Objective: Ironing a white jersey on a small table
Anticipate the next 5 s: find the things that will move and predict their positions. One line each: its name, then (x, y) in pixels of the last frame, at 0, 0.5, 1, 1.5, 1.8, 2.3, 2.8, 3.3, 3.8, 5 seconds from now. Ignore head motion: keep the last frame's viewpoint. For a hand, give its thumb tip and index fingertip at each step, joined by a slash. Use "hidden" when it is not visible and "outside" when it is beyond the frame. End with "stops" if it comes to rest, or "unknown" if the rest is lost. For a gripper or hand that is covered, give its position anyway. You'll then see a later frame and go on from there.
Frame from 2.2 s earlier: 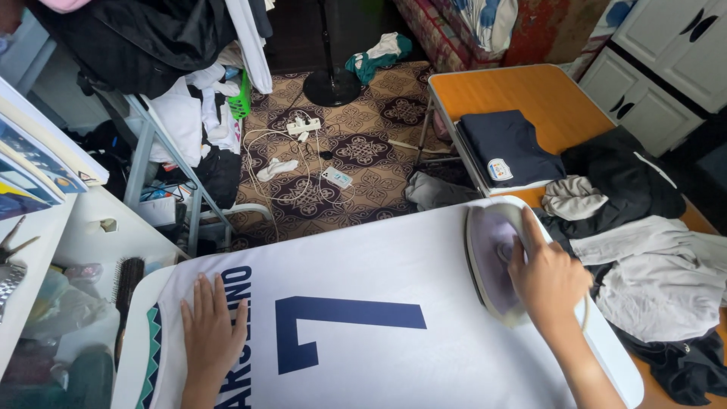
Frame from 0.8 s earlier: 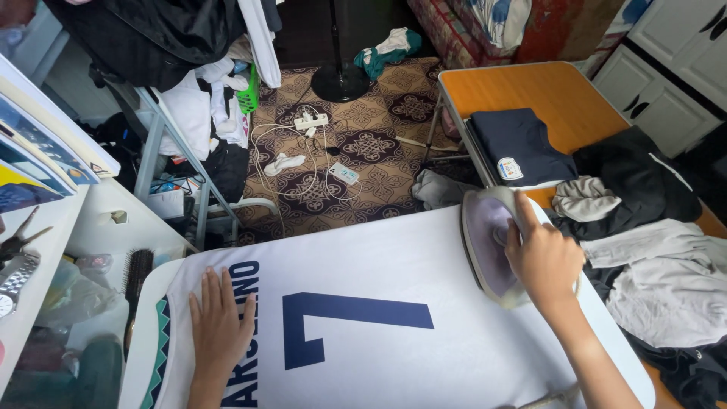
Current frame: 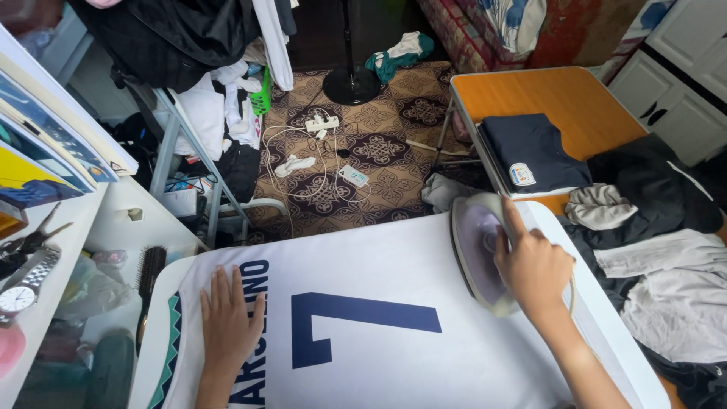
purple and white iron: (486, 250) (497, 321) (460, 260) (468, 313) (466, 323) (433, 255) (438, 288) (435, 311) (408, 268) (393, 283)
right hand: (502, 233)/(508, 197) (517, 304)/(521, 261) (475, 244)/(479, 207) (483, 299)/(485, 254) (483, 312)/(486, 267) (442, 239)/(444, 201) (450, 273)/(452, 230) (446, 296)/(449, 253) (413, 251)/(433, 223) (394, 305)/(424, 232)

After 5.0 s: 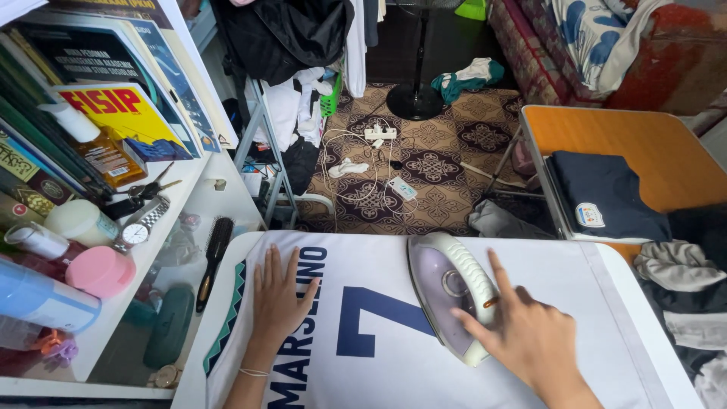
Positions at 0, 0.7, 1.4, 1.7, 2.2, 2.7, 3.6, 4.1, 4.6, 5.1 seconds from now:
purple and white iron: (452, 293) (452, 293) (457, 312) (477, 348) (487, 359) (469, 351) (582, 367) (596, 382) (523, 405) outside
right hand: (458, 313)/(497, 248) (598, 361)/(605, 320) (476, 323)/(507, 311) (502, 375)/(540, 362) (621, 375)/(611, 353) (486, 372)/(488, 299) (619, 389)/(626, 318) (639, 394)/(625, 319) outside/(554, 371) outside/(539, 387)

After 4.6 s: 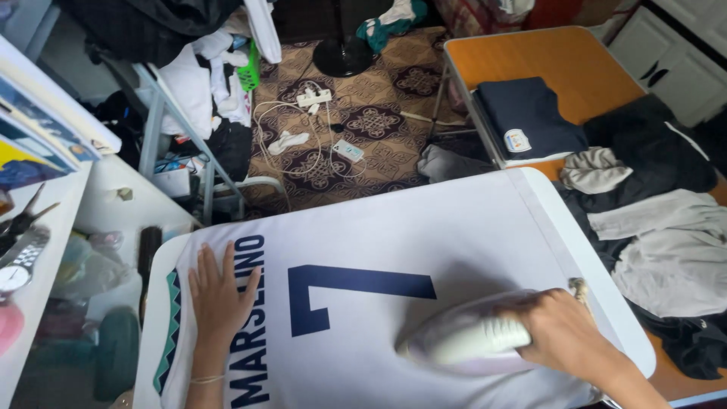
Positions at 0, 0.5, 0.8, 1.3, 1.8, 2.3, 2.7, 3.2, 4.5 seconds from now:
purple and white iron: (477, 337) (472, 345) (480, 351) (538, 285) (558, 300) (553, 258) (533, 267) (522, 296) (467, 265)
right hand: (518, 336)/(495, 303) (514, 352)/(483, 321) (523, 351)/(492, 319) (570, 278)/(568, 254) (603, 293)/(580, 261) (586, 252)/(576, 225) (550, 253)/(573, 228) (531, 276)/(557, 260) (481, 285)/(499, 227)

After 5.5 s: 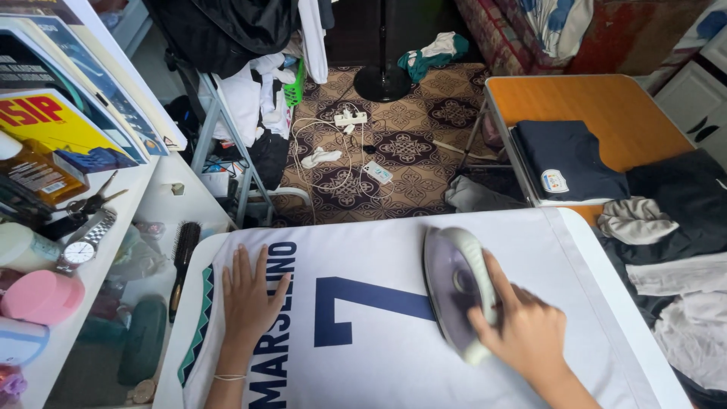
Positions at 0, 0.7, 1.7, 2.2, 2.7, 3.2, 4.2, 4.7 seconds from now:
purple and white iron: (459, 289) (439, 332) (401, 327) (379, 282) (373, 335) (355, 290) (323, 313) (319, 339)
left hand: (288, 277)/(264, 246) (289, 278)/(264, 247) (274, 277)/(251, 250) (244, 274)/(234, 250) (245, 272)/(228, 248) (243, 271)/(225, 247) stops
right hand: (470, 311)/(488, 253) (454, 358)/(465, 297) (417, 347)/(427, 287) (391, 296)/(401, 238) (386, 350)/(393, 285) (368, 301)/(375, 243) (336, 321)/(339, 257) (332, 355)/(333, 283)

